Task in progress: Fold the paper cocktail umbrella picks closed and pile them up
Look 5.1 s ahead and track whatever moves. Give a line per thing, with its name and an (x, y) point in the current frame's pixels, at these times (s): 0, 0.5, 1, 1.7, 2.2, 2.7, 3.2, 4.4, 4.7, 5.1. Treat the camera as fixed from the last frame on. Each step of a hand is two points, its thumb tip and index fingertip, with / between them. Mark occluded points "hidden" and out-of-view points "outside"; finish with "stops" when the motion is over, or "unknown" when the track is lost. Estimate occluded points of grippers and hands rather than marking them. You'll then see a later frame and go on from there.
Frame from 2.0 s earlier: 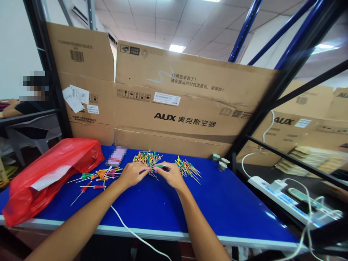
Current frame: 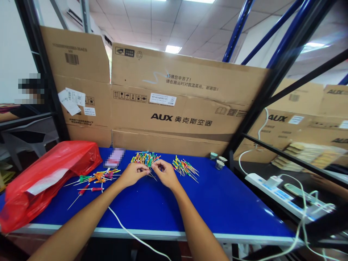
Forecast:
green paper cocktail umbrella: (150, 167) (150, 164) (151, 163) (148, 158) (152, 163) (153, 161) (150, 160) (145, 166) (144, 167) (149, 168)
left hand: (150, 171)/(150, 171) (148, 168)/(148, 170) (149, 169)/(150, 170) (149, 164)/(151, 166) (152, 170)/(150, 174) (152, 167)/(153, 170) unknown
right hand: (153, 165)/(153, 167) (155, 165)/(155, 168) (154, 164)/(155, 168) (150, 164)/(147, 162) (151, 164)/(151, 164) (152, 163)/(150, 163) (151, 163)/(150, 166) (148, 177)/(146, 176) (147, 176)/(146, 176) (152, 164)/(151, 165)

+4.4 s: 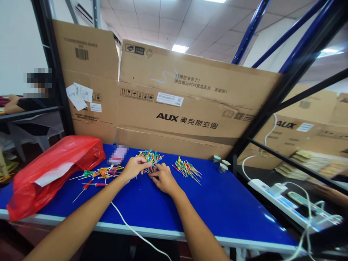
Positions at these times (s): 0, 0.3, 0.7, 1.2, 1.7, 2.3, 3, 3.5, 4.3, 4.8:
left hand: (152, 163)/(147, 165) (152, 165)/(147, 166) (155, 171)/(150, 170) (155, 172)/(151, 172) (156, 170)/(153, 169) (157, 171)/(154, 173) (156, 171)/(152, 173) stops
right hand: (152, 176)/(149, 175) (150, 175)/(150, 175) (157, 164)/(155, 164) (157, 164)/(155, 166) (154, 166)/(153, 166) (157, 164)/(156, 167) stops

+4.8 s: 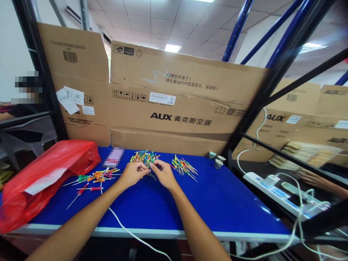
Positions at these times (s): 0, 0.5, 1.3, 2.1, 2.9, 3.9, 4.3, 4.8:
green paper cocktail umbrella: (150, 166) (181, 161) hidden hidden hidden hidden hidden hidden
pink paper cocktail umbrella: hidden hidden (149, 168) (147, 164) (148, 163) (147, 164) (147, 162) (147, 161)
left hand: (150, 170)/(148, 171) (145, 173)/(147, 170) (146, 164)/(147, 164) (145, 167)/(147, 166) (143, 166)/(145, 165) (146, 167)/(146, 168) stops
right hand: (150, 164)/(151, 168) (178, 159)/(179, 155) (149, 171)/(151, 172) (148, 161)/(147, 163) (153, 162)/(153, 161) (146, 163)/(147, 165) (148, 162)/(149, 165) (148, 161)/(148, 162)

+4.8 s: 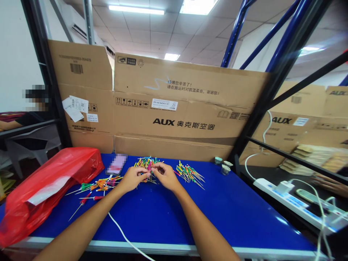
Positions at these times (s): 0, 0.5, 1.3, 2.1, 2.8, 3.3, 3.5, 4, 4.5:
pink paper cocktail umbrella: (151, 168) (151, 169) (145, 162) (148, 166) (150, 168) (152, 170) (153, 169) (153, 164) (147, 168)
left hand: (150, 174)/(150, 175) (150, 175)/(150, 176) (147, 167)/(148, 168) (149, 171)/(150, 172) (152, 174)/(153, 175) (153, 177)/(156, 175) (153, 176)/(154, 176) (154, 173)/(154, 175) (145, 162)/(147, 162)
right hand: (152, 169)/(152, 169) (152, 170)/(152, 172) (149, 169)/(147, 161) (148, 168)/(148, 166) (151, 169)/(149, 168) (152, 169)/(152, 165) (153, 168)/(152, 164) (153, 166)/(152, 165) (149, 169)/(149, 171)

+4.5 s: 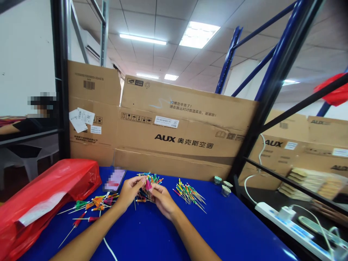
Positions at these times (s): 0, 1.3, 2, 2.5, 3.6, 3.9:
pink paper cocktail umbrella: (148, 186) (138, 184) (151, 193) (151, 192) (154, 184) (153, 184)
left hand: (147, 179)/(148, 178) (148, 182)/(145, 185) (153, 196)/(149, 196) (154, 195)/(149, 196) (155, 192)/(152, 196) (154, 192)/(152, 195)
right hand: (151, 187)/(150, 189) (152, 206)/(150, 209) (156, 187)/(155, 190) (154, 187)/(153, 188) stops

